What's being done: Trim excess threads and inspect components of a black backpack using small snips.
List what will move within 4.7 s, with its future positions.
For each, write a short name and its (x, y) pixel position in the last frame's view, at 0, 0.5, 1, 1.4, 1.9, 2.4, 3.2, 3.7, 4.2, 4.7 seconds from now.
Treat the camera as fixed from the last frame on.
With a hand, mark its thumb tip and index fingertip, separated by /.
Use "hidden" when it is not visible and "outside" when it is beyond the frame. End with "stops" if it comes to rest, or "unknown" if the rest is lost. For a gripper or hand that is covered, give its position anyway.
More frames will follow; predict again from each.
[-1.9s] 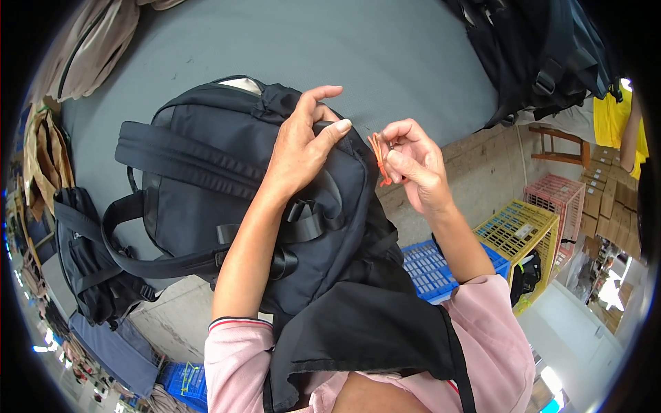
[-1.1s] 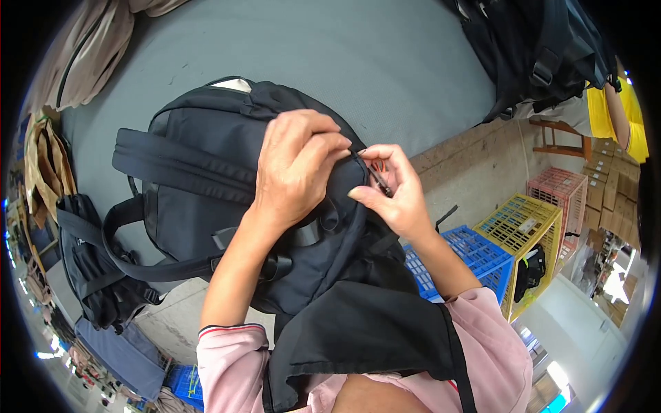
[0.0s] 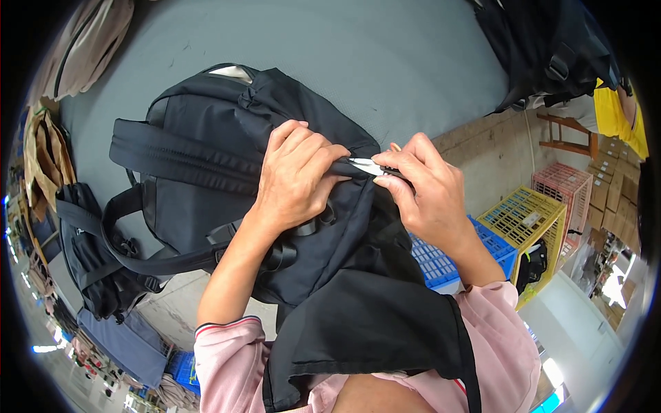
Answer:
thread snips with orange cord: (380, 170) (377, 172) (375, 173) (382, 173) (429, 175) (332, 198) (333, 231) (322, 231) (330, 228) (310, 174)
black backpack: (253, 184) (251, 182) (252, 183) (250, 183) (253, 195) (230, 215) (232, 221) (236, 226) (238, 225) (229, 225)
left hand: (338, 174)/(342, 153) (336, 174)/(342, 155) (335, 173)/(341, 153) (336, 174)/(343, 149) (214, 206)/(186, 196) (258, 222)/(269, 237) (260, 230)/(275, 248) (265, 238)/(281, 250) (270, 239)/(288, 247) (293, 240)/(325, 241)
right hand: (380, 178)/(383, 162) (382, 184)/(386, 166) (381, 182)/(383, 167) (384, 178)/(385, 167) (392, 159)/(395, 151) (303, 208)/(294, 189) (333, 243)/(326, 218) (328, 235)/(321, 226) (330, 231)/(326, 223) (290, 198)/(279, 177)

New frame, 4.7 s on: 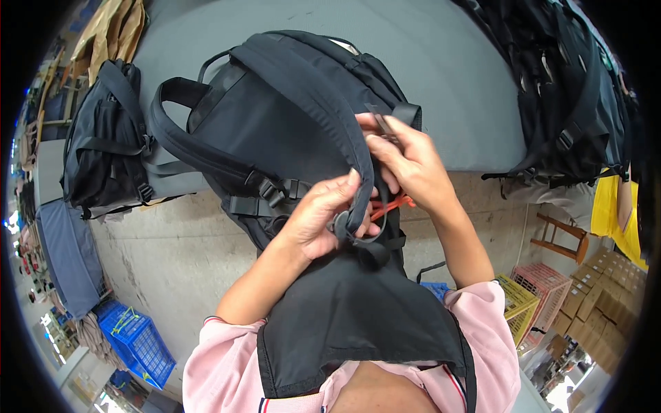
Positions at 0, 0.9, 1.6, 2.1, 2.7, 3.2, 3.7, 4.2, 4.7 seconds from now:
thread snips with orange cord: (387, 131) (423, 146) (406, 156) (419, 155) (369, 178) (361, 172) (373, 191) (384, 194) (388, 195)
black backpack: (299, 139) (309, 129) (304, 132) stops
left hand: (351, 174)/(373, 188) (364, 173)/(360, 150) (366, 179)/(362, 157) (376, 169)/(371, 144) (277, 151)/(282, 128) (310, 184)/(325, 165) (341, 195)/(342, 159) (345, 199)/(348, 165) (347, 205)/(357, 151)
right hand: (367, 139)/(358, 127) (398, 139)/(402, 122) (400, 162)/(408, 146) (408, 161)/(417, 136) (370, 174)/(362, 155) (349, 179)/(358, 153) (371, 200)/(376, 176) (379, 199)/(383, 180) (357, 196)/(370, 157)

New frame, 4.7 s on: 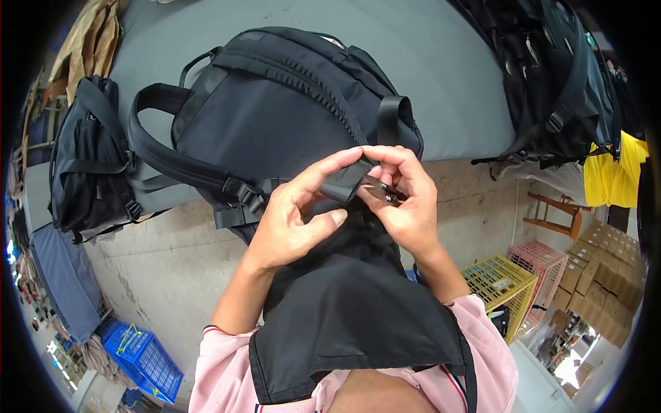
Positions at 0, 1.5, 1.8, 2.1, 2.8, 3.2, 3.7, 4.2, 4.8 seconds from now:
thread snips with orange cord: (384, 192) (397, 187) (393, 187) (389, 185) hidden hidden outside outside outside
black backpack: (291, 136) (293, 138) (289, 138) (290, 137) (274, 145) (254, 147) (238, 138) (253, 136) (283, 131)
left hand: (344, 206)/(350, 149) (349, 177)/(357, 174) (348, 179)/(354, 176) (350, 178)/(357, 177) (158, 162)/(132, 159) (127, 172)/(125, 135) (127, 124)/(131, 102) (133, 115)/(141, 96) (191, 105)/(179, 97)
right hand: (352, 195)/(363, 154) (389, 190)/(394, 175) (386, 193)/(392, 174) (386, 191)/(389, 175) (392, 164)/(385, 151) (370, 175)/(366, 151) outside outside (292, 3)/outside

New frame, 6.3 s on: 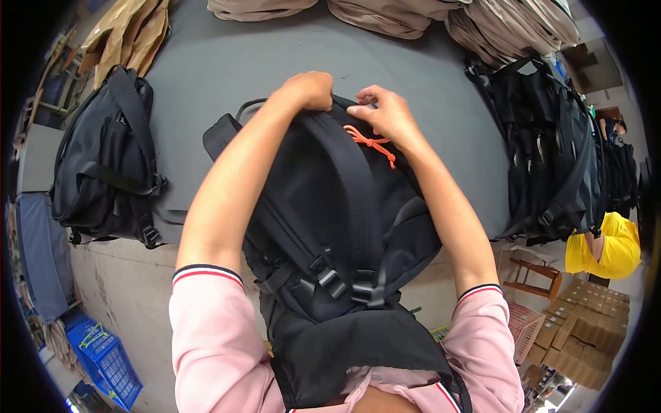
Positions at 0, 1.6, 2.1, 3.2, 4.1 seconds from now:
thread snips with orange cord: (370, 105) (372, 142) (376, 142) (511, 169) (427, 313)
black backpack: (336, 201) (330, 222) (329, 221) (341, 211) (320, 227)
left hand: (323, 108)/(325, 94) (343, 109)/(336, 83) (342, 106)/(335, 82) (206, 137)/(153, 108) (243, 259)/(233, 233)
right hand: (353, 108)/(361, 98) (375, 153)/(376, 132) (372, 150)/(379, 131) (491, 152)/(486, 149) (417, 300)/(430, 298)

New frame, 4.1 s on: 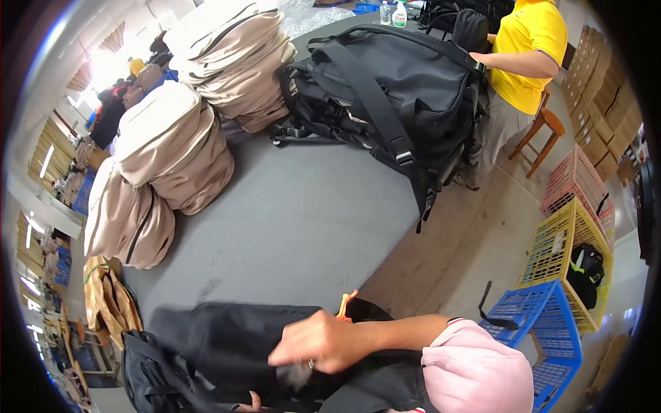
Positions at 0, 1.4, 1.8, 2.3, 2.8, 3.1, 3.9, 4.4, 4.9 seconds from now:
thread snips with orange cord: (309, 363) hidden (389, 84) (376, 113) (355, 231) (352, 231) (316, 247) hidden hidden
black backpack: (248, 351) (251, 48) (382, 60) (378, 72) stops
black backpack: (150, 380) (150, 380) (150, 380) (152, 387) (149, 395) (161, 390) (279, 341) (276, 337) (294, 310)
left hand: (256, 390)/(248, 380) (129, 301)/(97, 266) (157, 335)/(143, 318) (159, 402)/(131, 400) (143, 400)/(137, 397) (228, 369)/(219, 371) outside outside outside/(429, 403)
right hand: (300, 358)/(277, 358) (365, 3)/(360, 4) (379, 70)/(378, 71) (354, 102)/(347, 97) (341, 220)/(335, 222) (332, 216)/(325, 219) (303, 243)/(299, 244) (331, 228)/(327, 224) (366, 212)/(366, 208)

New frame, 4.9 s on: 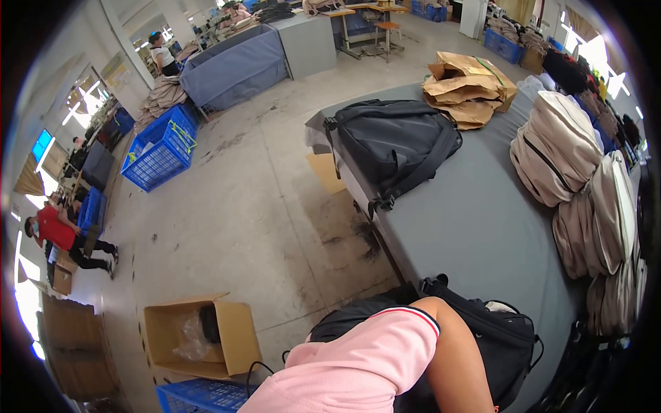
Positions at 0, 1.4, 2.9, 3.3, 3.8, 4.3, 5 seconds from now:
thread snips with orange cord: hidden (497, 373) (527, 314) (527, 298) (525, 297) (530, 308) (523, 310)
black backpack: (494, 349) (464, 320) (503, 304) (508, 301) (507, 300) (509, 300) (512, 298)
right hand: (507, 395)/(508, 394) (498, 363)/(500, 362) (520, 307)/(518, 305) (525, 295)/(524, 298) (522, 296)/(523, 299) (528, 300)/(525, 302) (520, 310)/(525, 310)

